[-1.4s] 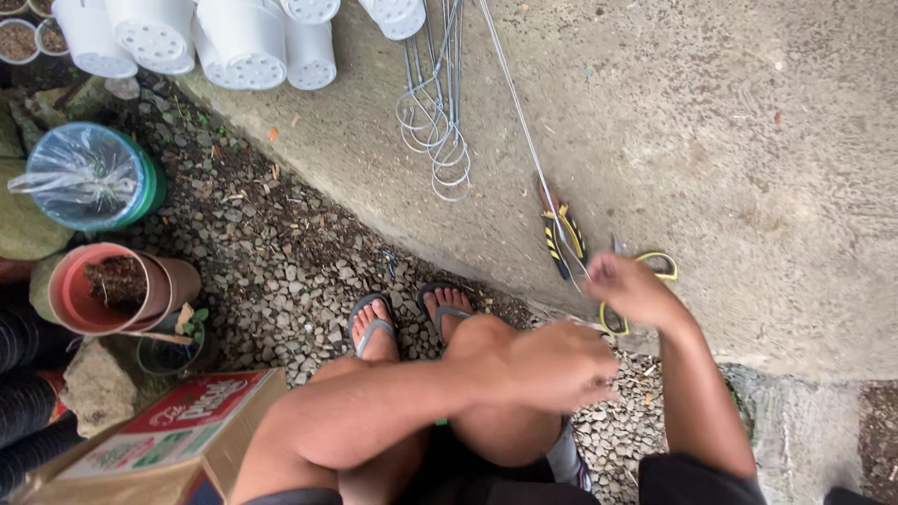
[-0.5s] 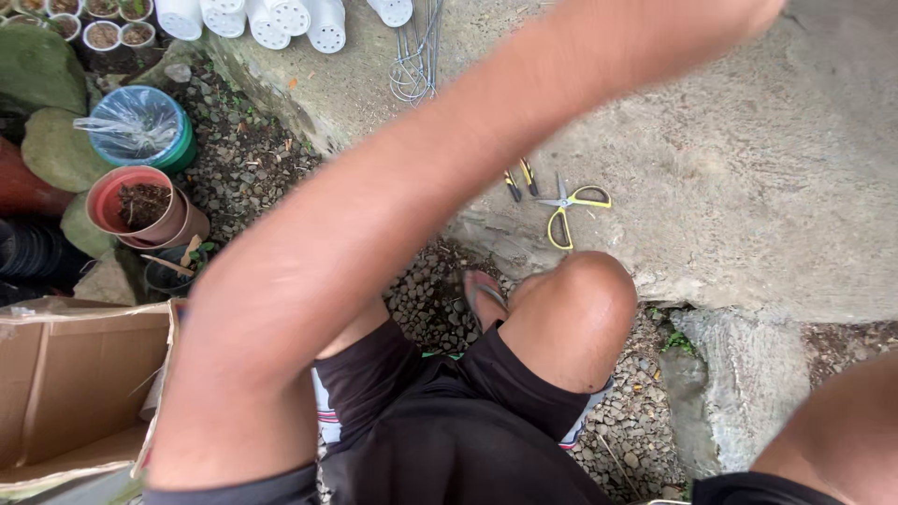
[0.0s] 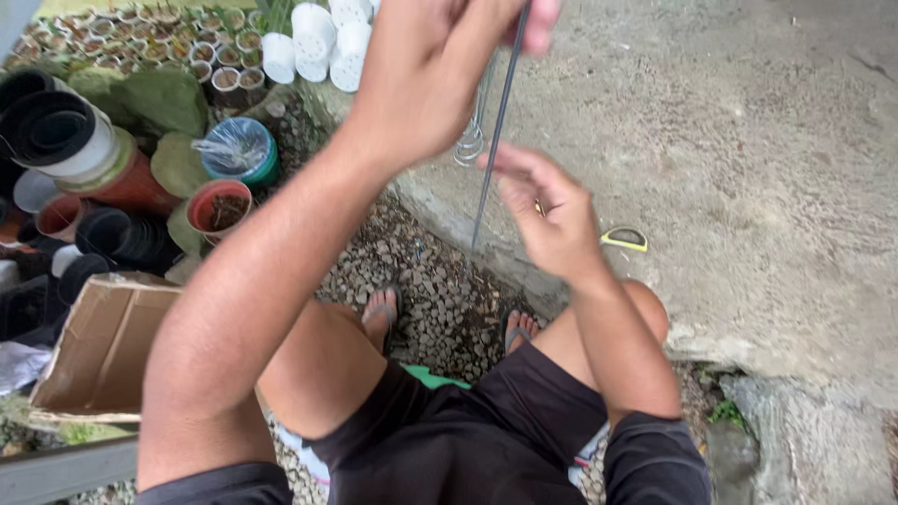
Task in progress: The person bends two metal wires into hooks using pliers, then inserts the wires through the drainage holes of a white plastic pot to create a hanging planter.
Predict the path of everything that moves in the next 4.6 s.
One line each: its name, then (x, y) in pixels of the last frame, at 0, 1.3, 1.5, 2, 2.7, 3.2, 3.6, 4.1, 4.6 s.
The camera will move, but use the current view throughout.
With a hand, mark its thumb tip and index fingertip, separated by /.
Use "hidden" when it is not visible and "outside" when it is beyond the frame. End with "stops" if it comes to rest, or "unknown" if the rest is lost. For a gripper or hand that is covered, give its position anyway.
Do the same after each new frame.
three-strand metal wire hanger: (500, 123) (387, 124) (383, 119) (366, 110) (348, 107) (340, 108) (337, 92) (331, 78) (320, 102)
left hand: (502, 21)/outside (358, 68)/(378, 44) (346, 66)/(373, 42) (348, 64)/(357, 39) (330, 47)/(327, 29) (347, 68)/(321, 38) (344, 69)/(318, 23) (334, 58)/(319, 25) (313, 35)/(297, 7)
right hand: (500, 186)/(496, 149) (410, 179)/(403, 171) (402, 179)/(400, 169) (386, 148)/(389, 139) (378, 144)/(382, 134) (359, 153)/(365, 137) (355, 149)/(355, 136) (356, 145)/(358, 137) (351, 138)/(354, 127)

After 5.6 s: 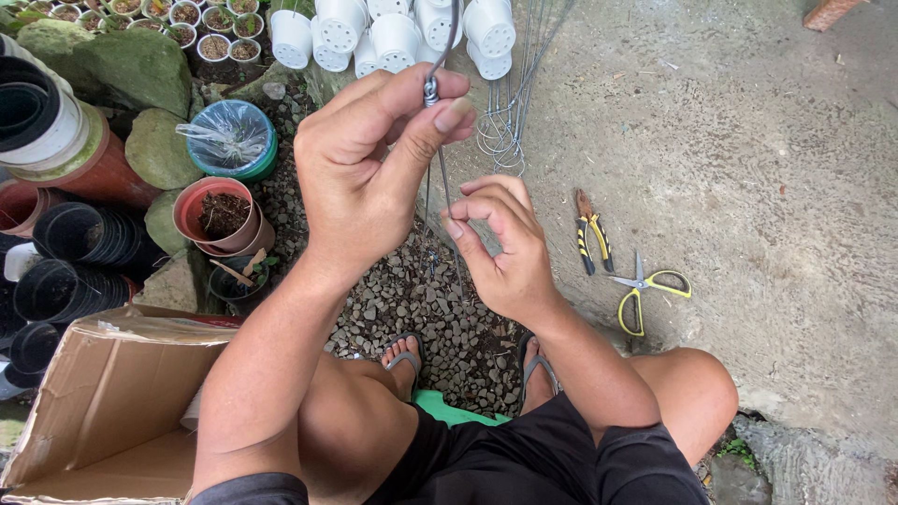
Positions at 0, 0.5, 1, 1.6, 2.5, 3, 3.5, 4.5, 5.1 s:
three-strand metal wire hanger: (442, 171) (434, 181) (483, 287) (595, 195) (568, 197) (547, 220) (549, 213) (549, 224) (545, 265)
rusty pliers with yellow-black handles: (589, 224) (589, 224) (589, 224) (589, 224) (589, 224) (589, 224) (606, 232) (652, 285) (657, 285)
left hand: (447, 109)/(449, 88) (434, 96)/(440, 72) (468, 100)/(498, 96) (582, 245)/(582, 232) (519, 264)/(512, 261) (521, 311)/(529, 310) (520, 310)/(529, 308) (525, 307)/(534, 308) (526, 336)/(539, 342)
right hand: (448, 224)/(453, 215) (452, 274)/(447, 268) (500, 354)/(493, 352) (577, 222)/(562, 218) (561, 154)/(548, 153) (637, 205)/(633, 207) (592, 234)/(610, 228) (636, 292)/(638, 288) (645, 288)/(634, 296)

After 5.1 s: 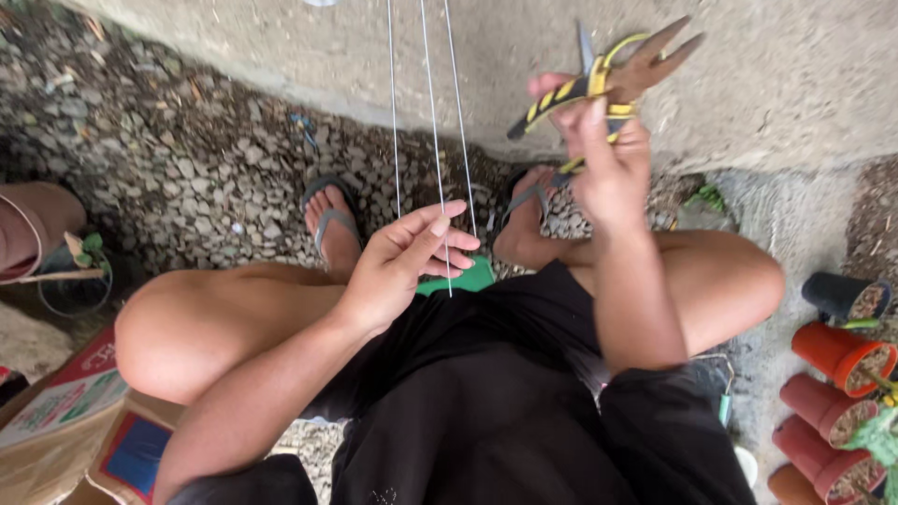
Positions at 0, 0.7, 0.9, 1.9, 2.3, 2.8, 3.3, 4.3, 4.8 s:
three-strand metal wire hanger: (431, 91) (453, 191) (456, 199) (456, 211) (460, 210) (461, 210) (460, 210) (457, 203) (455, 202)
rusty pliers with yellow-black handles: (606, 90) (544, 306) (541, 303) (537, 312) (537, 311) (540, 312) (541, 313) (535, 309) (527, 298)
left hand: (439, 223)/(462, 207) (458, 275)/(480, 258) (460, 279)/(481, 265) (462, 286)/(481, 269) (465, 285)/(484, 269) (466, 286)/(485, 270) (465, 289)/(484, 272) (464, 282)/(478, 266) (463, 286)/(475, 269)
right hand: (587, 98)/(572, 111) (546, 335)/(536, 305) (541, 336)/(530, 300) (544, 343)/(523, 300) (543, 339)/(527, 304) (547, 338)/(530, 305) (544, 349)/(541, 312) (537, 333)/(556, 311) (550, 288)/(564, 287)

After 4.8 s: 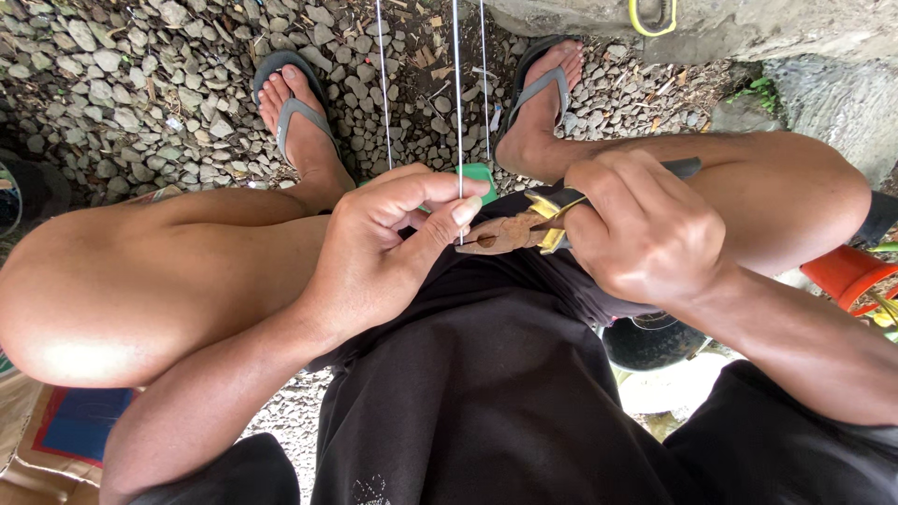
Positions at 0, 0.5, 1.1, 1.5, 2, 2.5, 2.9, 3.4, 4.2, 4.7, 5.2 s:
three-strand metal wire hanger: (457, 87) (434, 89) (430, 94) (428, 94) (429, 94) stops
rusty pliers with yellow-black handles: (547, 223) (542, 213) (531, 251) (523, 252) (524, 251) (525, 253) (523, 252) (524, 250) (526, 247) (523, 246) (520, 243)
left hand: (468, 213)/(483, 189) (456, 212)/(474, 190) (440, 239)/(452, 213) (438, 240)/(451, 217) (441, 239)/(452, 217) (441, 241)/(451, 220) (438, 238)/(451, 219) (439, 237)/(452, 217) (442, 236)/(454, 216) (443, 237)/(454, 217) (444, 228)/(453, 215)
right hand: (578, 211)/(599, 212) (569, 205)/(579, 204) (551, 289)/(542, 310) (544, 287)/(532, 311) (543, 284)/(570, 307) (542, 286)/(579, 309) (543, 281)/(579, 302) (543, 276)/(584, 296) (544, 276)/(589, 291) (532, 283)/(576, 299) (522, 285)/(542, 288)

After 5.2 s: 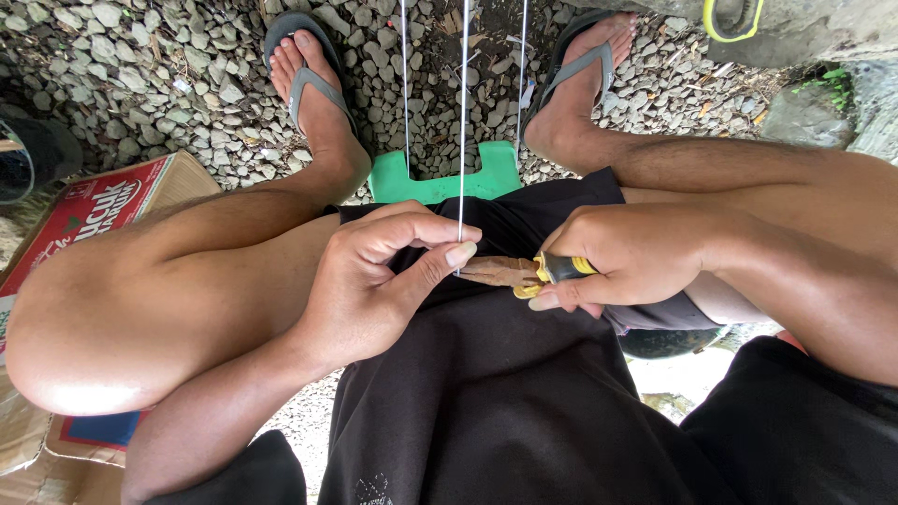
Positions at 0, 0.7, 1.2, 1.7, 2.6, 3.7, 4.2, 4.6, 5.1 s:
three-strand metal wire hanger: (463, 98) (436, 87) (407, 89) (399, 26) outside outside outside (465, 13) (478, 98)
rusty pliers with yellow-black handles: (540, 272) (540, 254) hidden hidden outside hidden hidden (727, 8) (572, 252)
left hand: (461, 252)/(472, 238) (451, 232)/(462, 217) (414, 221)/(432, 207) (392, 180)/(402, 155) (383, 82)/(379, 43) (416, 147)/(454, 136) (424, 154)/(461, 141) (458, 198)/(483, 171) (471, 238)/(489, 217)
right hand: (537, 308)/(558, 306) (520, 293)/(551, 270) unknown

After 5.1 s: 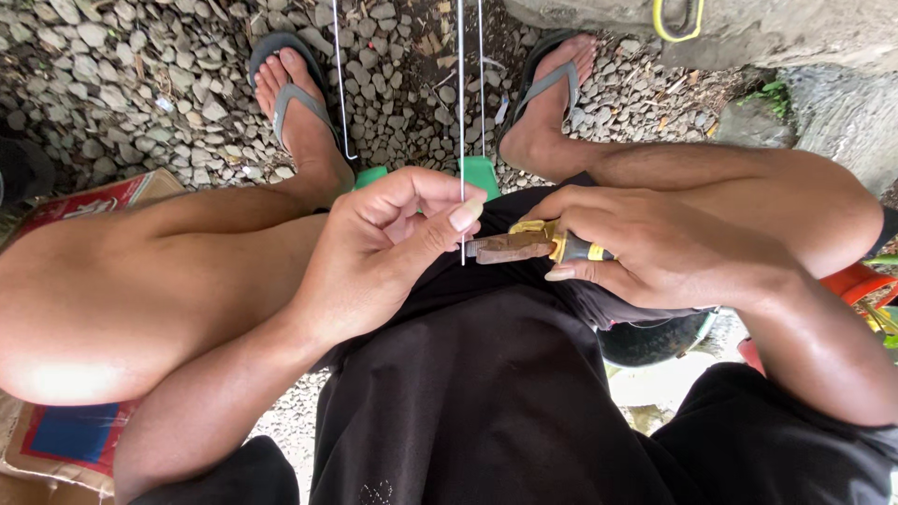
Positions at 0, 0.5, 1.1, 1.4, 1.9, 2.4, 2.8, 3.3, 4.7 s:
three-strand metal wire hanger: (462, 91) (465, 106) (461, 101) (460, 101) (463, 101) (454, 83) (451, 89) (403, 89) (433, 88)
rusty pliers with yellow-black handles: (553, 243) (553, 251) (549, 248) (548, 250) (548, 249) (540, 232) (539, 219) (532, 252) (518, 271)
left hand: (461, 220)/(476, 203) (465, 231)/(482, 195) (464, 230)/(479, 193) (464, 230)/(478, 195) (464, 233)/(479, 197) (460, 216)/(469, 184) (459, 218)/(466, 195) (419, 221)/(431, 194) (437, 238)/(445, 212)
right hand: (559, 278)/(540, 233) (558, 284)/(547, 244) (558, 282)/(551, 244) (556, 281)/(550, 245) (554, 286)/(559, 247) (549, 241)/(569, 220) (573, 194)/(591, 195) (539, 282)/(548, 278) (528, 289)/(547, 309)

